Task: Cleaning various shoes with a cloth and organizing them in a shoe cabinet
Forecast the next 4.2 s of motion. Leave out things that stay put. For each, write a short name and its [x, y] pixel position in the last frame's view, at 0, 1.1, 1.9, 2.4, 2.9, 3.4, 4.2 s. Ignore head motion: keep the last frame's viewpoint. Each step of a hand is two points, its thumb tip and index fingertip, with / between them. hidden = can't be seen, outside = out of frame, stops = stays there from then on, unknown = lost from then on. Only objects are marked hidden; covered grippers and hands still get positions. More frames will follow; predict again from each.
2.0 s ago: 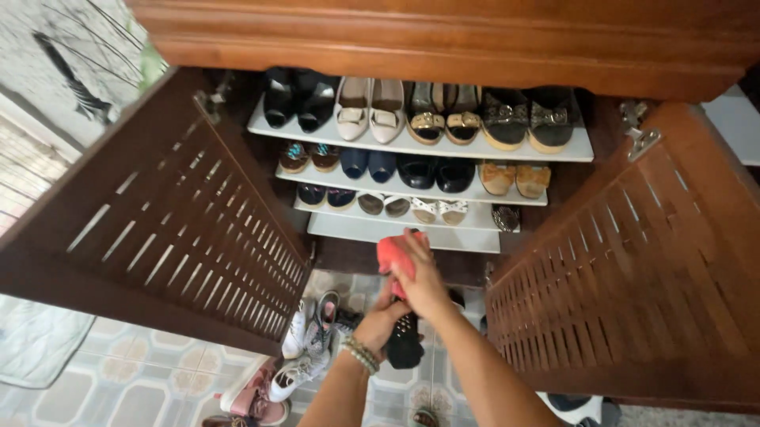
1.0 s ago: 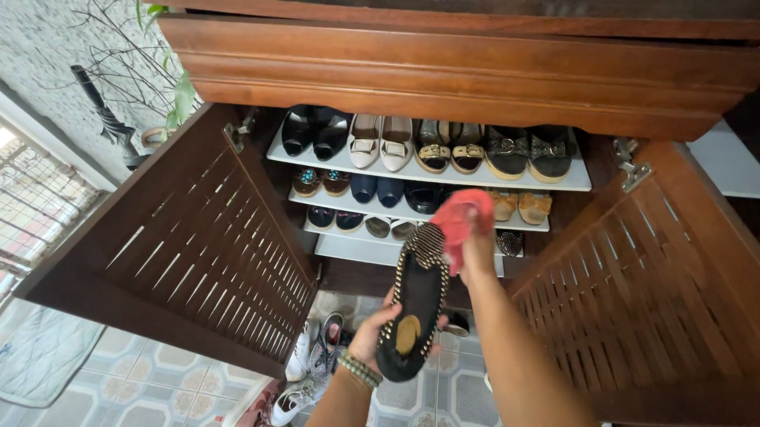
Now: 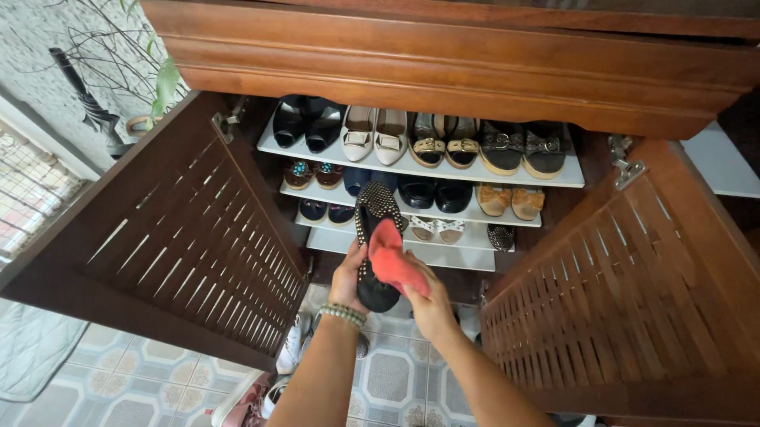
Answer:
red cleaning cloth: [394, 259] [377, 274] [392, 269] [445, 241] [451, 230] [423, 257] [417, 264]
black studded flat shoe: [376, 243] [348, 235] [370, 246] [409, 290] [413, 282] [413, 272] [396, 245]
left hand: [365, 244]/[374, 227] [357, 249]/[362, 233] [366, 255]/[389, 247] [392, 279]/[418, 268] [395, 260]/[432, 269] [402, 259]/[410, 242] [388, 238]/[391, 218]
right hand: [405, 278]/[402, 257] [370, 286]/[389, 253] [392, 270]/[396, 257] [439, 242]/[448, 219] [444, 241]/[450, 220] [416, 255]/[421, 238] [414, 270]/[404, 270]

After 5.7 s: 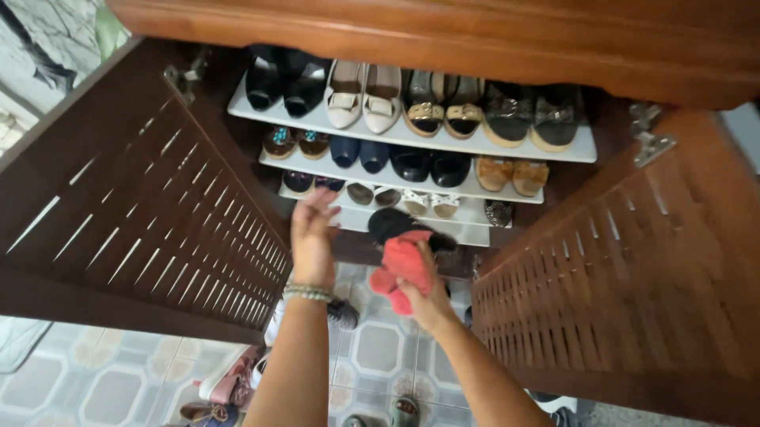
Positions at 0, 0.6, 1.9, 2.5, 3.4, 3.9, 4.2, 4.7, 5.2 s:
red cleaning cloth: [403, 268] [405, 263] [443, 304] [465, 260] [468, 239] [468, 235] [462, 247] [409, 296] [331, 345]
black studded flat shoe: [406, 231] [396, 232] [442, 227] [479, 211] [479, 205] [478, 205] [464, 203] stops
left hand: [333, 220]/[330, 193] [372, 213]/[404, 208] [408, 208]/[432, 211] [448, 229]/[453, 216] [458, 220]/[462, 204] [459, 224]/[467, 205] [456, 229]/[460, 208] [398, 305]/[396, 292] [322, 348]/[322, 346]
right hand: [400, 279]/[419, 241] [405, 258]/[397, 236] [456, 279]/[444, 272] [482, 246]/[464, 244] [482, 222]/[482, 217] [484, 219]/[482, 219] [481, 236]/[473, 233] [423, 283]/[416, 286] [339, 320]/[336, 328]

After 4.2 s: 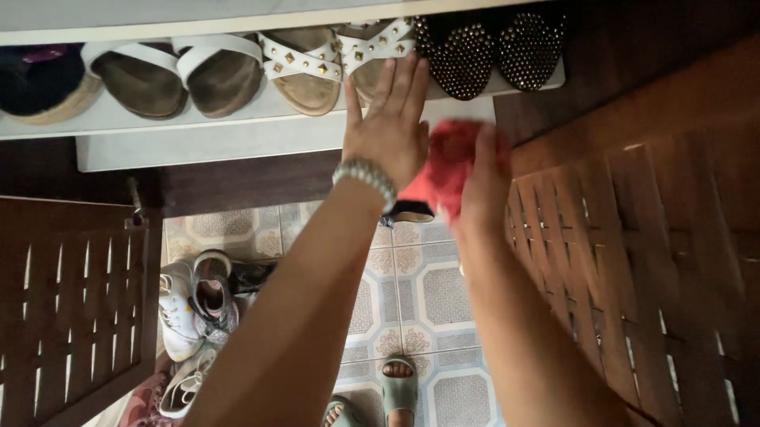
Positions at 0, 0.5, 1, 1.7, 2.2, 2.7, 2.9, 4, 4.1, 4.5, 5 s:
red cleaning cloth: [449, 166] [367, 298] outside [221, 423] [262, 341] [247, 303] [221, 288] [176, 320] [150, 352] [131, 307] [146, 332]
leopard-print sneaker: [214, 297] [214, 297] [214, 297] [214, 297] [214, 297] [238, 331] [246, 358] [233, 310] [195, 343] [173, 301] [118, 290]
left hand: [425, 129]/[422, 64] [353, 320]/[345, 287] outside outside [228, 378]/[218, 353] [261, 332]/[261, 327] [228, 343]/[221, 339] [195, 340]/[208, 334] [140, 396]/[160, 356] [152, 359]/[162, 344] [98, 379]/[121, 369]
right hand: [492, 126]/[468, 122] [386, 271]/[377, 264] [247, 400]/[260, 387] [222, 407]/[222, 401] [262, 327]/[259, 320] [239, 274]/[236, 273] [226, 267]/[218, 268] [212, 366]/[189, 318] [230, 392]/[205, 344] [145, 333]/[126, 284] [178, 369]/[165, 308]

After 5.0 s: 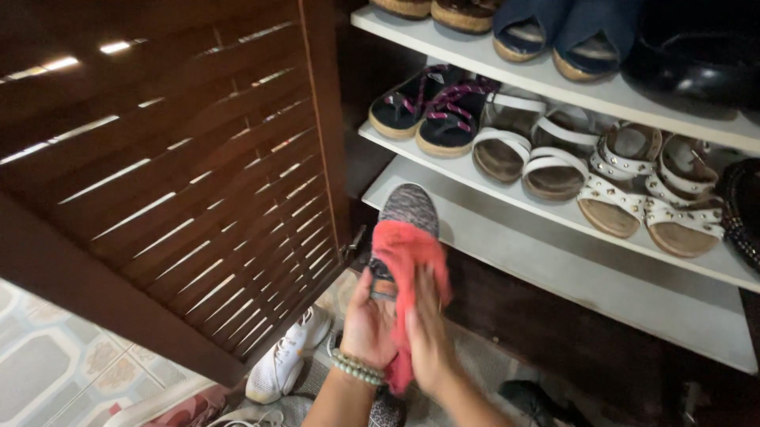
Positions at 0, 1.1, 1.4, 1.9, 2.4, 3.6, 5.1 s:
red cleaning cloth: [410, 270] [404, 230] [418, 208] [403, 276] [394, 235] [420, 245] [425, 268]
leopard-print sneaker: [403, 237] [371, 293] [398, 274] [384, 238] [374, 259] [396, 260] [390, 266]
left hand: [365, 271]/[393, 275] [378, 264]/[431, 256] [368, 264]/[423, 252] [353, 255]/[403, 252] [365, 258]/[381, 254] [386, 264]/[416, 256] [395, 269]/[418, 266]
right hand: [415, 309]/[422, 269] [398, 275]/[385, 256] [428, 221]/[434, 187] [410, 318]/[418, 280] [408, 251]/[419, 217] [419, 264]/[448, 237] [419, 252]/[417, 237]

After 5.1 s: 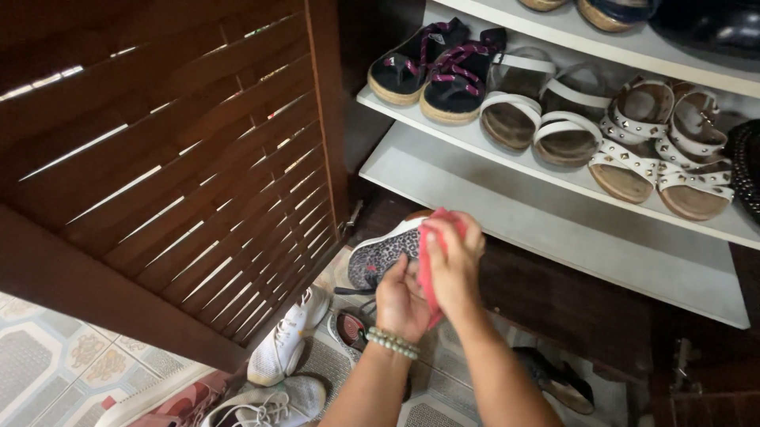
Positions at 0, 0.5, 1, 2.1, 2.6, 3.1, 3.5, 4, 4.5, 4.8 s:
red cleaning cloth: [435, 255] [427, 260] [425, 238] [471, 248] [445, 257] [448, 317] [431, 327] [465, 302] [439, 307] [413, 292]
leopard-print sneaker: [394, 253] [386, 253] [393, 247] [391, 250] [377, 248] [411, 245] [404, 253] [405, 265] [412, 241] [415, 209]
left hand: [401, 256]/[426, 253] [397, 253]/[426, 241] [395, 252]/[405, 256] [414, 248]/[423, 252] [411, 254]/[407, 275] [377, 247]/[391, 237] [357, 248]/[373, 234] [377, 262]/[375, 259] [347, 233]/[359, 215] [379, 253]/[376, 236]
right hand: [428, 237]/[425, 222] [409, 259]/[432, 210] [429, 223]/[442, 202] [507, 232]/[488, 212] [449, 240]/[445, 220] [465, 285]/[456, 277] [466, 272]/[442, 263] [492, 246]/[481, 259] [463, 259]/[462, 253] [448, 253]/[447, 251]

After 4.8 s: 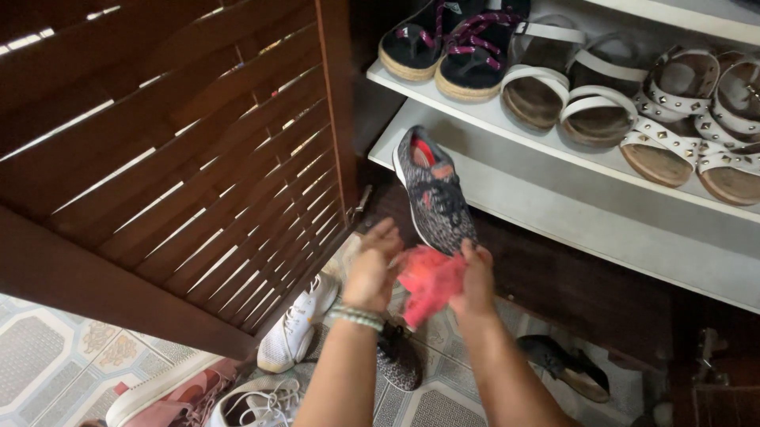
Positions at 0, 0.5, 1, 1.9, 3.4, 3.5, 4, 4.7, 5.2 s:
red cleaning cloth: [429, 280] [391, 241] [381, 209] [384, 320] [413, 235] [410, 249] [412, 201] [412, 175] [455, 169]
leopard-print sneaker: [433, 192] [410, 161] [404, 137] [402, 125] stops
leopard-print sneaker: [394, 353] [394, 353] [394, 353] [368, 341] [382, 203] [392, 208] [395, 184] [397, 213] [416, 220]
left hand: [395, 240]/[391, 221] [398, 235]/[388, 221] [399, 241]/[390, 223] [358, 293]/[337, 280] [362, 225]/[407, 216] [372, 229]/[404, 216] [398, 218]/[405, 212] [384, 218]/[376, 202] [397, 233]/[403, 210]
right hand: [468, 240]/[466, 238] [410, 207]/[409, 210] [403, 167]/[399, 175] [354, 283]/[350, 283] [392, 289]/[400, 239] [386, 291]/[383, 250] [402, 235]/[395, 210] [398, 210]/[401, 182] [445, 131]/[425, 138]

